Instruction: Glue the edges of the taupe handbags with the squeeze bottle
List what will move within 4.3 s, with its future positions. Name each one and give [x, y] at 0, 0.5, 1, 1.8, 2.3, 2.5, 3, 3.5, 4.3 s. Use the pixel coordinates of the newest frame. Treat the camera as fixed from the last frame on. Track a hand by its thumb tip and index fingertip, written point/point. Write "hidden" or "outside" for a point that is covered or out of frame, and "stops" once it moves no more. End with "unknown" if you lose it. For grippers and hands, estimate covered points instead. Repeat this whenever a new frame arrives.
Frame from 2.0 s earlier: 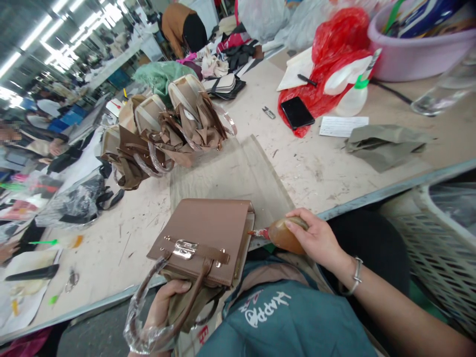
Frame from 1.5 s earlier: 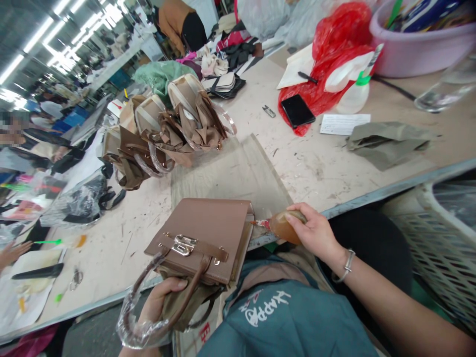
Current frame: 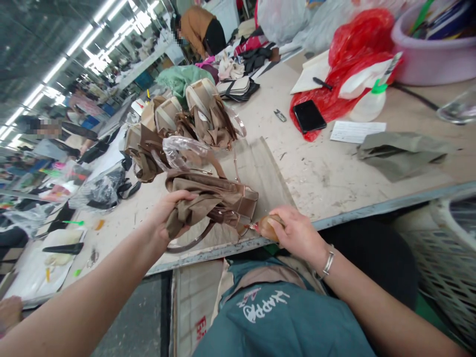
taupe handbag with wrapped handles: [213, 201] [216, 200] [214, 197] [216, 195] [216, 195] [210, 203] [203, 244] [205, 247] [206, 247]
amber glue squeeze bottle: [271, 228] [271, 234] [271, 230] [275, 224] [282, 220] [288, 224] [291, 234] [286, 237] [274, 233]
left hand: [195, 201]/[198, 193] [201, 198]/[203, 191] [201, 194]/[205, 188] [203, 194]/[206, 188] [202, 193]/[206, 189] [191, 205]/[194, 199] [192, 279]/[194, 272] [198, 282]/[202, 270] [197, 282]/[206, 265]
right hand: [274, 221]/[269, 219] [276, 235]/[271, 232] [278, 234]/[273, 230] [279, 222]/[276, 218] [287, 217]/[287, 213] [294, 215]/[296, 211] [296, 223]/[297, 220] [286, 225]/[289, 221] [274, 223]/[275, 220]

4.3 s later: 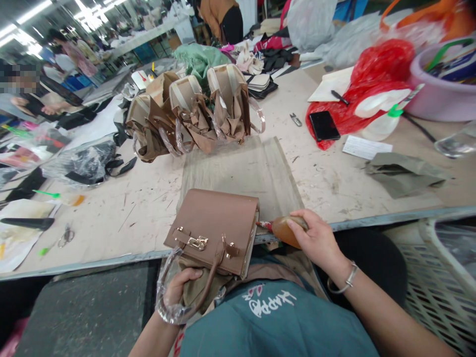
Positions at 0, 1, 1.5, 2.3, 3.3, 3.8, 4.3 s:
taupe handbag with wrapped handles: [213, 237] [212, 234] [215, 236] [210, 226] [235, 185] [236, 182] [237, 179]
amber glue squeeze bottle: [289, 230] [279, 219] [285, 226] [303, 217] [294, 205] [292, 198] [290, 202]
left hand: [203, 271]/[210, 255] [203, 270]/[209, 258] [202, 270]/[206, 258] [187, 256]/[187, 250] [221, 180]/[225, 175] unknown
right hand: [291, 221]/[290, 218] [284, 223]/[278, 220] [285, 216]/[283, 214] [310, 210]/[310, 204] [300, 208]/[296, 203] [298, 204]/[293, 199] [295, 205]/[289, 203]

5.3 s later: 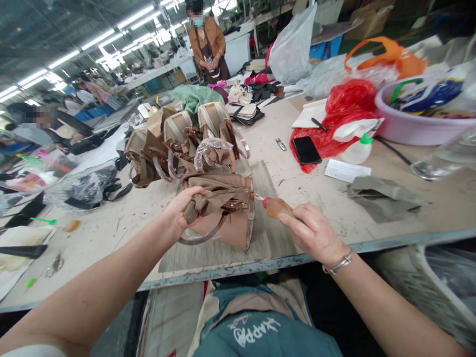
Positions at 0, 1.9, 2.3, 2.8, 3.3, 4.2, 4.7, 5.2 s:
right hand: [292, 223]/[277, 218] [290, 218]/[281, 212] [286, 216]/[282, 208] [290, 213]/[286, 207] [290, 213]/[286, 207] [287, 212]/[282, 208] [286, 217]/[279, 211] [285, 216]/[278, 210]

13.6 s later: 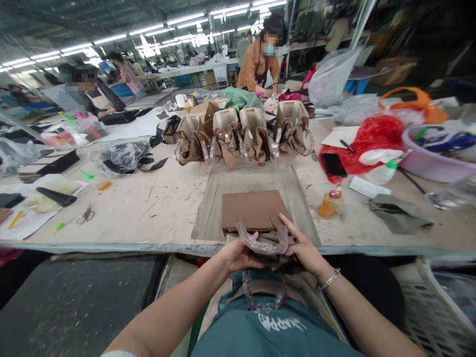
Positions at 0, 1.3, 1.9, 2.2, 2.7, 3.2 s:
taupe handbag with wrapped handles: [254, 220] [266, 218] [277, 219] [278, 220] [255, 211] [247, 219]
left hand: [258, 236]/[267, 243] [283, 237]/[285, 237] [286, 239]/[295, 244] [291, 241]/[294, 243] [241, 241]/[242, 240] [228, 245]/[231, 241]

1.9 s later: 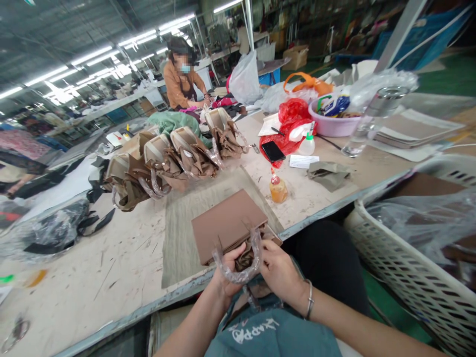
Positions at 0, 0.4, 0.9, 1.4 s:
taupe handbag with wrapped handles: [231, 229] [232, 230] [202, 236] [200, 246]
left hand: [246, 244]/[254, 246] [251, 244]/[253, 245] [194, 277]/[195, 275] [185, 287]/[187, 281]
right hand: [259, 257]/[250, 260] [260, 263]/[250, 260] [285, 208]/[299, 187] unknown

